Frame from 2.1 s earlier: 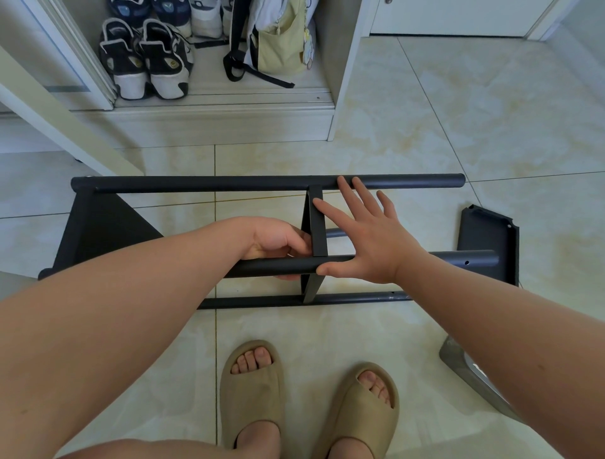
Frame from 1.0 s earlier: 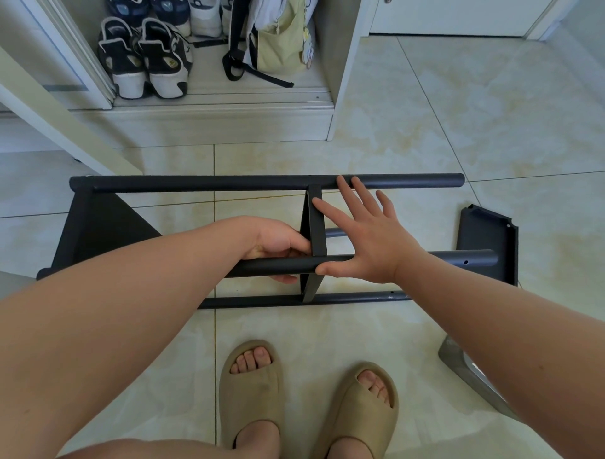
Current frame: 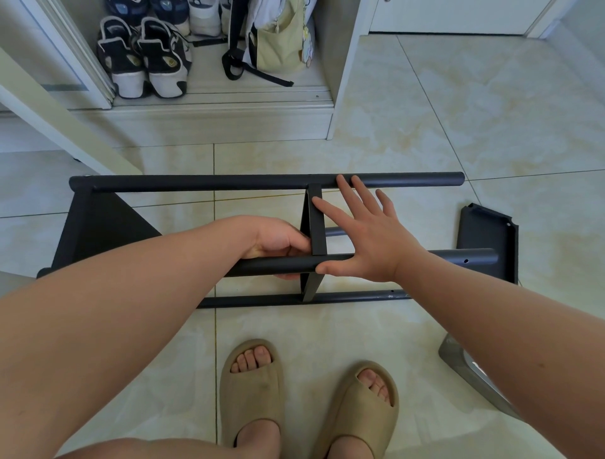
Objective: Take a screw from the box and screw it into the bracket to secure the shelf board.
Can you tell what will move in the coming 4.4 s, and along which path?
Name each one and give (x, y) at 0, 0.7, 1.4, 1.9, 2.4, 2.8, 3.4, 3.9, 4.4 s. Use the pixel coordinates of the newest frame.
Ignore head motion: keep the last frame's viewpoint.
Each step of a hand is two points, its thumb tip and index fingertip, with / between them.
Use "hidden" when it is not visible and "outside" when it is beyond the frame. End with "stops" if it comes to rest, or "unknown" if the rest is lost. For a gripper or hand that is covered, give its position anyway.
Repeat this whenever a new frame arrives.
black metal shelf frame: (314, 238) (314, 239) (313, 249) (310, 231) (296, 198) (291, 209) (290, 204) (290, 199) (289, 196)
left hand: (312, 255)/(319, 261) (309, 257)/(319, 257) (280, 285)/(260, 275) (263, 180)/(268, 165) (252, 138)/(260, 133) (252, 156)/(253, 139) (308, 222)/(302, 226) (304, 221)/(299, 218) (306, 219)/(301, 217)
right hand: (316, 265)/(316, 196) (317, 265)/(317, 195) (374, 273)/(370, 266) (373, 182)/(368, 163) (327, 144)/(330, 124) (309, 162)/(315, 142) (320, 261)/(321, 248) (324, 267)/(317, 257) (323, 245)/(318, 240)

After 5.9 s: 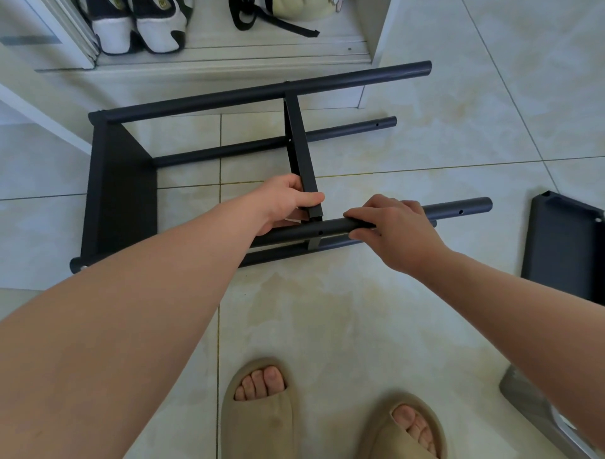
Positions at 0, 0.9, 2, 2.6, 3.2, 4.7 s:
black metal shelf frame: (301, 166) (324, 192) stops
translucent plastic hardware box: (550, 416) (550, 416) outside (587, 397) stops
small silver screw: hidden hidden hidden hidden (472, 309) (345, 274)
left hand: (323, 200)/(314, 195) (354, 237)/(337, 234) (553, 407)/(565, 397) (543, 392)/(575, 378) (399, 252)/(406, 235) (341, 241)/(332, 263)
right hand: (354, 224)/(345, 215) (375, 265)/(370, 254) (539, 406)/(521, 382) (579, 394)/(571, 393) (477, 294)/(479, 294) (353, 285)/(348, 281)

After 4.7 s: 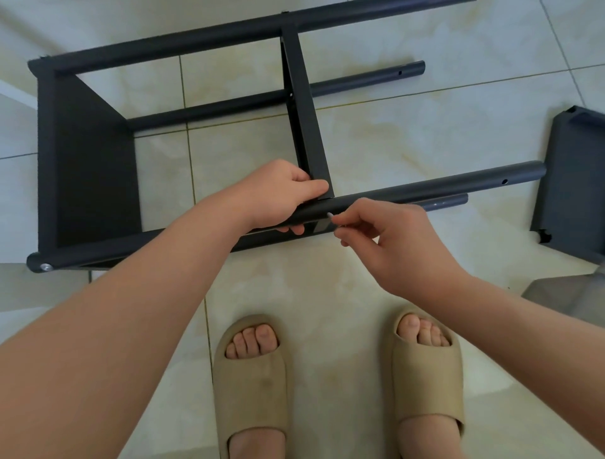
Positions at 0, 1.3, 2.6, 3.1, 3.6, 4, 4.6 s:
translucent plastic hardware box: (572, 303) (572, 303) (572, 303) (572, 303) (572, 303) outside (581, 331)
left hand: (325, 179)/(317, 206) (326, 181)/(315, 207) (324, 180)/(313, 187) (442, 199)/(435, 189) (571, 325)/(540, 297) (551, 315)/(554, 307) (530, 300)/(532, 290)
right hand: (341, 229)/(335, 225) (331, 221)/(330, 222) (329, 208)/(342, 212) (483, 277)/(484, 236) (585, 331)/(572, 309) (551, 324)/(535, 303) (507, 290)/(498, 284)

